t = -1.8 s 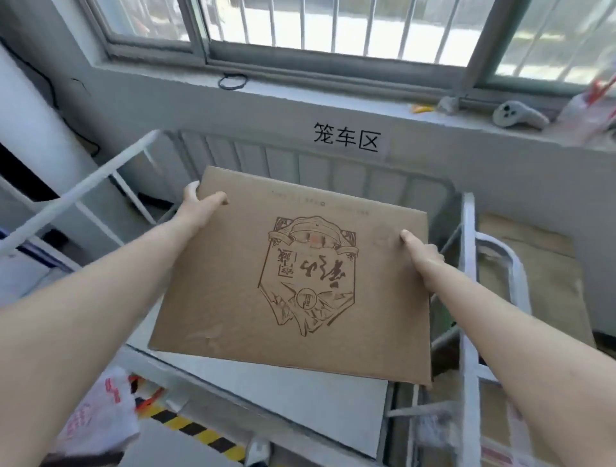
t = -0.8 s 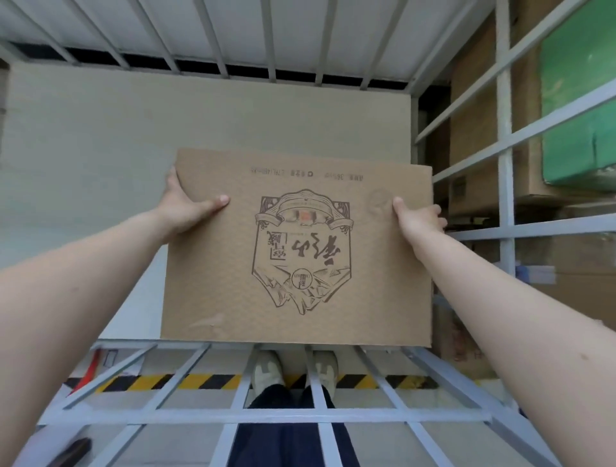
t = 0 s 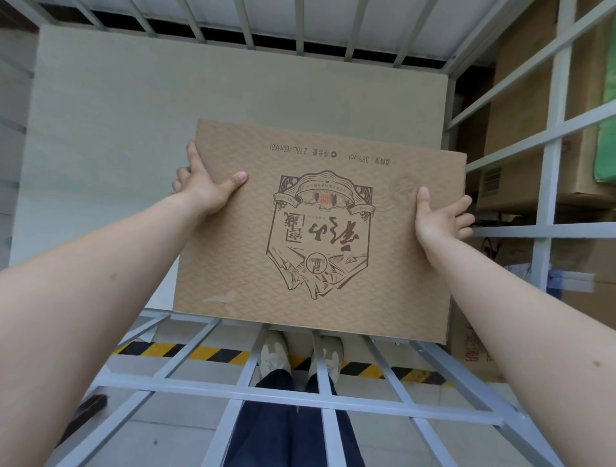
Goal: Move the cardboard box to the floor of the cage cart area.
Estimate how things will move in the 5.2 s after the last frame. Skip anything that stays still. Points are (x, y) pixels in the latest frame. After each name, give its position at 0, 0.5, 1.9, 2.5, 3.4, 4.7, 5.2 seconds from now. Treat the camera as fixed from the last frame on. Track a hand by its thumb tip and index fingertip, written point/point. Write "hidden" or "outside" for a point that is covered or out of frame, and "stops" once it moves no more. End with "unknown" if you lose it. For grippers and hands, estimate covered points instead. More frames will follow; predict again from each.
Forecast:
cardboard box with shield emblem: (320, 233) (317, 235) (475, 274) (475, 274) (475, 274) (475, 274) hidden
cardboard box with TOP logo and red print: hidden hidden hidden hidden hidden outside (589, 324)

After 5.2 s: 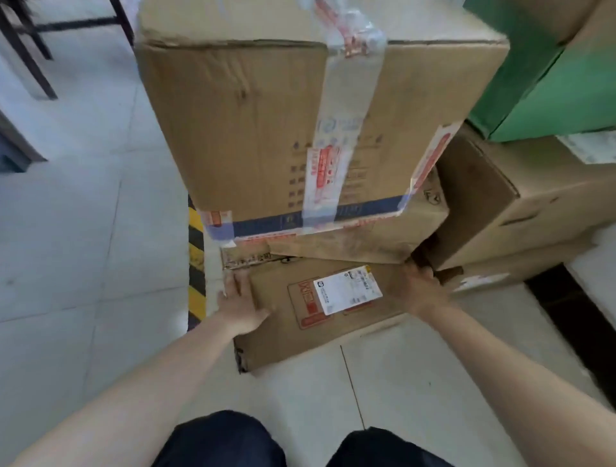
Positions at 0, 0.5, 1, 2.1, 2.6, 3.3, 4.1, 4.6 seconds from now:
cardboard box with TOP logo and red print: (322, 303) (321, 301) (322, 305) (325, 309) (322, 334) (316, 317) (319, 316) (322, 337)
left hand: (274, 303)/(242, 270) (284, 303)/(241, 271) (285, 300)/(244, 270) (282, 298)/(243, 267) (269, 316)/(228, 284) (267, 286)/(223, 264) (283, 262)/(234, 243) (284, 272)/(236, 249)
right hand: (392, 286)/(407, 267) (379, 299)/(423, 275) (378, 299)/(423, 274) (379, 300)/(422, 267) (379, 339)/(425, 305) (398, 267)/(421, 281) (382, 270)/(406, 288) (373, 294)/(410, 292)

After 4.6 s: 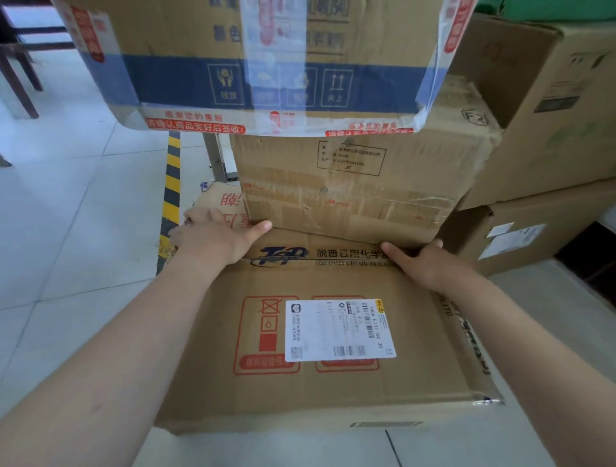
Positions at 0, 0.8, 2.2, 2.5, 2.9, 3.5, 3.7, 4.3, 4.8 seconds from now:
cardboard box with TOP logo and red print: (322, 303) (314, 299) (311, 326) (315, 353) (310, 382) (306, 405) (307, 404) (302, 414) (289, 433)
cross-taped cardboard box with blue stripe: (269, 58) (269, 58) (269, 58) (269, 58) (269, 58) (302, 142) (300, 143) (303, 140) (314, 143)
left hand: (268, 222)/(209, 206) (261, 205)/(215, 192) (274, 207)/(249, 217) (267, 224)/(270, 227) (292, 250)/(279, 266) (279, 224)/(258, 240) (265, 211)/(240, 215) (258, 225)/(251, 229) (287, 250)/(280, 218)
right hand: (384, 242)/(429, 249) (396, 224)/(420, 232) (395, 225)/(403, 225) (392, 236)/(404, 234) (399, 232)/(418, 238) (385, 248)/(396, 255) (379, 253)/(388, 234) (381, 254)/(383, 250) (375, 269)/(381, 288)

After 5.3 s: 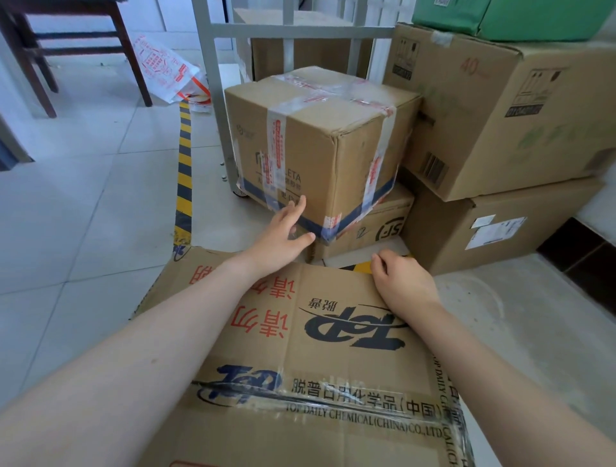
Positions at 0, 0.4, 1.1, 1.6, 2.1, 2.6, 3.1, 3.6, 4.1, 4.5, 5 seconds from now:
cardboard box with TOP logo and red print: (298, 390) (296, 396) (274, 426) (315, 359) (314, 355) (285, 460) outside hidden hidden hidden outside
left hand: (315, 232)/(306, 194) (295, 249)/(289, 258) (265, 274)/(221, 246) (260, 248)/(238, 219) (248, 249)/(239, 271) (191, 322)/(144, 349) outside unknown
right hand: (376, 253)/(380, 274) (378, 254)/(381, 275) (381, 277)/(416, 289) (400, 258)/(437, 249) (408, 260)/(413, 285) (402, 337)/(451, 373) (290, 69)/(386, 178) unknown

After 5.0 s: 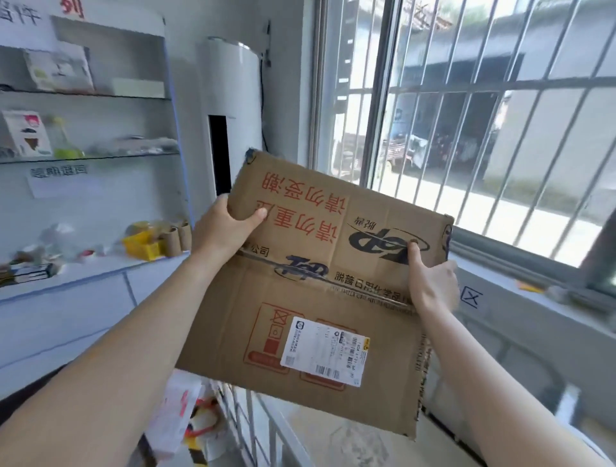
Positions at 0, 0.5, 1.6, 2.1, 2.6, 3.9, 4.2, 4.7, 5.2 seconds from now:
cardboard box with TOP logo and red print: (318, 284) (318, 230) (287, 355) (292, 370) stops
left hand: (266, 205)/(243, 200) (298, 188)/(290, 181) (293, 328)/(288, 319) (290, 351)/(293, 339) (303, 308)/(308, 309) (492, 232)/(497, 234) outside unknown
right hand: (419, 241)/(443, 263) (402, 227)/(417, 237) (318, 367)/(332, 385) (303, 371)/(325, 373) (320, 326)/(330, 325) (605, 289)/outside outside unknown

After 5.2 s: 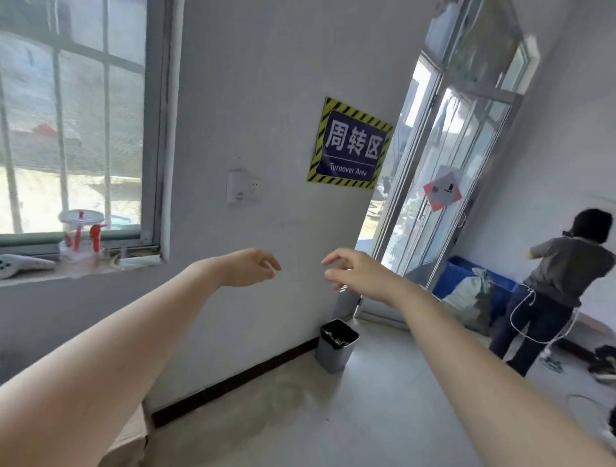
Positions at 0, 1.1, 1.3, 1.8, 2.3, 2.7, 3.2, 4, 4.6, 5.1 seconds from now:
plain flat cardboard box with white labels: hidden hidden hidden (156, 458) (156, 458) (156, 458) (156, 458) (159, 456) (166, 463) (168, 464)
left hand: (272, 272)/(279, 271) (188, 224)/(189, 222) (143, 249)/(137, 249) (159, 327)/(157, 333) (195, 391)/(193, 396) (188, 459)/outside outside outside outside outside
right hand: (325, 273)/(322, 267) (217, 219)/(214, 218) (182, 244)/(178, 244) (170, 310)/(166, 313) (185, 361)/(182, 362) (177, 427)/(176, 427) (158, 454)/(155, 448) (146, 418)/(144, 402) (154, 418)/(153, 413) (153, 417)/(152, 410)

